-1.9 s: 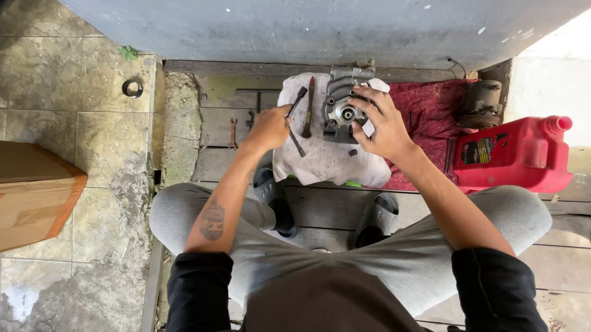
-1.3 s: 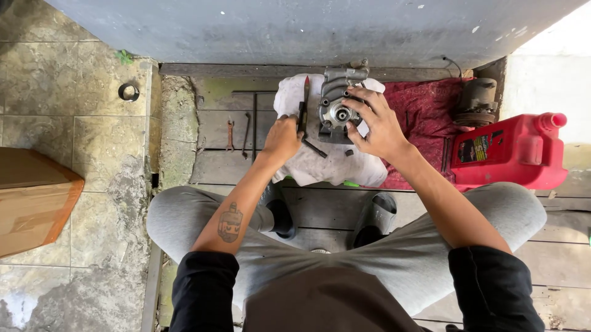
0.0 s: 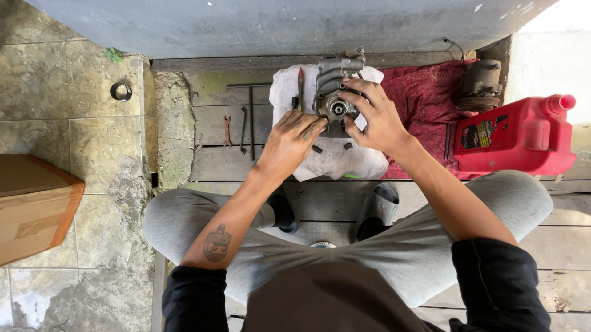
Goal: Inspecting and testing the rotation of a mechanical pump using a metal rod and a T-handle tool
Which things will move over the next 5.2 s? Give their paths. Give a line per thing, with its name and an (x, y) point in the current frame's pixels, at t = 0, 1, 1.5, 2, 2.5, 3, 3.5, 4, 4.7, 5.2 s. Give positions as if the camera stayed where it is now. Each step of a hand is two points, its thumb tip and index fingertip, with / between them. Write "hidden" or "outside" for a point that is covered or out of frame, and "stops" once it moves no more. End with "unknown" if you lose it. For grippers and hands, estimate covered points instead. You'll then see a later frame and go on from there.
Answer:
long thin metal bolt: (323, 119) (325, 123) (327, 124) (325, 125) (320, 122) (314, 99) (325, 98) (332, 95) (339, 104) (333, 95)
left hand: (319, 123)/(324, 121) (320, 133)/(329, 128) (317, 136)/(330, 130) (317, 138)/(329, 132) (306, 137)/(318, 133) (284, 114)/(281, 106) (286, 110)/(281, 96) (289, 99)/(287, 91) (299, 93)/(300, 110) (304, 88)/(304, 72)
right hand: (345, 115)/(338, 93) (346, 115)/(339, 93) (347, 115)/(340, 93) (346, 115)/(340, 93) (346, 115)/(340, 93) (338, 117)/(339, 89) (354, 98)/(357, 90) (367, 97)/(369, 91) (376, 107)/(372, 99) (359, 107)/(359, 102)

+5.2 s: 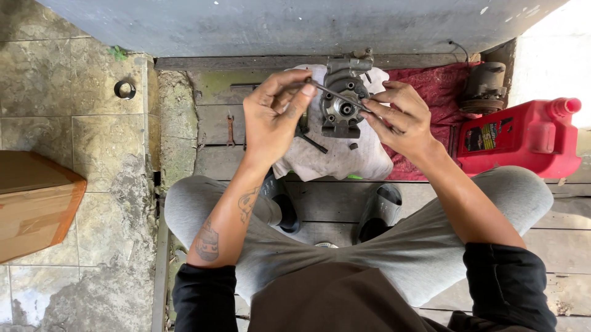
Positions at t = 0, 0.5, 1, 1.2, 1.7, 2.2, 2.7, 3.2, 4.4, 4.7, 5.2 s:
long thin metal bolt: (339, 96) (361, 111) (356, 109) (360, 110) (365, 109) (366, 104) (367, 105) (361, 83) (371, 92) (363, 107) (357, 115)
left hand: (310, 89)/(311, 73) (367, 129)/(363, 122) (356, 114)/(345, 81) (357, 116)/(347, 87) (359, 110)/(368, 105) (365, 101)/(361, 96) (361, 98)/(364, 94) (358, 92)/(356, 70) (338, 105)/(346, 98) (345, 100)/(348, 97) (350, 107)/(353, 103)
right hand: (364, 108)/(364, 103) (355, 94)/(351, 82) (340, 109)/(345, 101) (341, 114)/(350, 107) (358, 98)/(356, 93) (354, 96)/(358, 90) (354, 96)/(353, 79) (363, 91)/(362, 74) (387, 95)/(404, 80) (365, 116)/(375, 104) (355, 117)/(362, 109)

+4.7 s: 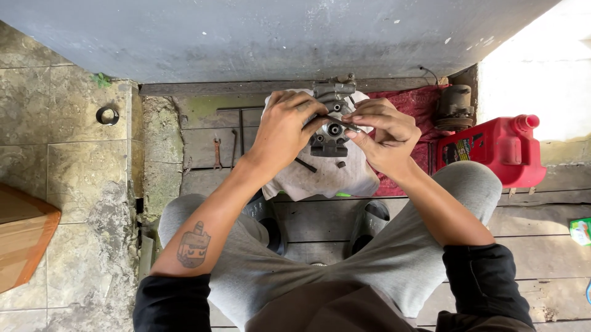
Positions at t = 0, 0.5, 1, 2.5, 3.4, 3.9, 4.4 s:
long thin metal bolt: (342, 124) (337, 132) (340, 127) (350, 133) (347, 120) (348, 129) (348, 134)
left hand: (325, 118)/(327, 115) (330, 124)/(332, 121) (325, 120)/(329, 115) (341, 132)/(347, 126) (332, 121)/(340, 116) (339, 130)/(346, 124) (342, 133)/(345, 127)
right hand: (344, 132)/(353, 121) (335, 133)/(341, 126) (338, 131)/(345, 120) (329, 127)/(336, 119) (332, 120)/(338, 110) (336, 125)/(340, 111) (332, 122)/(345, 122)

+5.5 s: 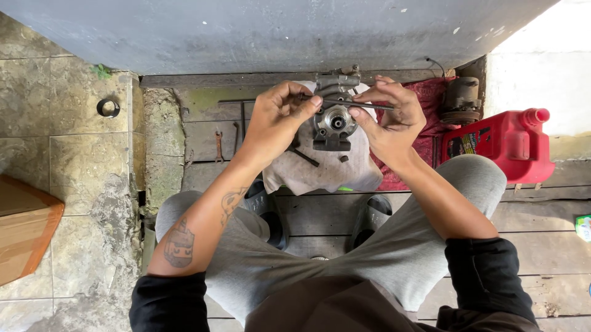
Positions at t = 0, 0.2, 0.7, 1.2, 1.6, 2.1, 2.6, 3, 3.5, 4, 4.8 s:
long thin metal bolt: (354, 104) (360, 101) (367, 94) (352, 94) (339, 113) (330, 94) (345, 103) (344, 108) (340, 130) (336, 144) (346, 116)
left hand: (319, 101)/(315, 100) (323, 112)/(323, 114) (333, 122)/(339, 133) (330, 120)/(337, 114) (324, 107)/(322, 97) (304, 97)/(304, 86) (316, 121)/(322, 110) (315, 116)/(328, 110) (336, 135)/(338, 127) (334, 132)/(336, 126) (328, 125)/(326, 121)
right hand: (350, 106)/(377, 85) (354, 107)/(384, 77) (349, 116)/(354, 96) (337, 121)/(345, 101) (333, 117)/(336, 108) (348, 101)/(355, 89) (360, 103)/(373, 77) (355, 110)/(363, 98) (337, 138)/(352, 127) (329, 150)/(339, 142) (354, 119)/(368, 104)

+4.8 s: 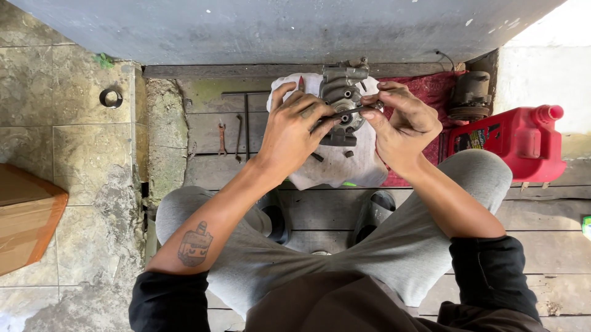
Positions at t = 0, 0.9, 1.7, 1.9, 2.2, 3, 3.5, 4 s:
long thin metal bolt: (354, 111) (354, 94) (324, 91) (323, 87) (317, 84) (329, 102) (356, 95) (349, 96)
left hand: (335, 120)/(332, 115) (332, 106)/(329, 101) (324, 100)/(314, 83) (319, 88)/(311, 77) (305, 80)/(298, 83) (341, 107)/(337, 95) (343, 117)/(333, 80) (327, 108)/(327, 97)
right hand: (362, 113)/(377, 98) (379, 89)/(389, 72) (352, 100)/(358, 88) (352, 101)/(357, 87) (395, 88)/(366, 87) (338, 127)/(346, 105) (346, 119)/(358, 79) (365, 104)/(386, 69)

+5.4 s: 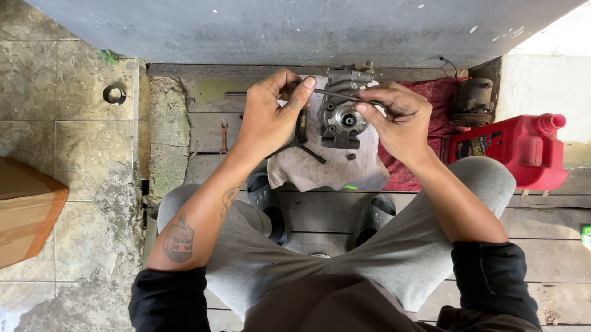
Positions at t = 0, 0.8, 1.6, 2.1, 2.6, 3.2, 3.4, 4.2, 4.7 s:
long thin metal bolt: (337, 95) (340, 107) (339, 102) (358, 98) (343, 115) (346, 113) (356, 103) (342, 113) (357, 124)
left hand: (310, 83)/(308, 94) (335, 113)/(335, 103) (334, 108)/(332, 98) (326, 113)/(325, 107) (330, 115)/(331, 111) (332, 113)/(334, 105) (325, 108)/(327, 99) (337, 116)/(341, 108) (351, 125)/(355, 119)
right hand: (358, 106)/(364, 97) (346, 105)/(350, 95) (352, 103)/(348, 95) (374, 101)/(387, 81) (346, 123)/(350, 112) (354, 119)/(359, 102) (369, 107)/(389, 77) (341, 108)/(341, 99) (338, 127)/(340, 104)

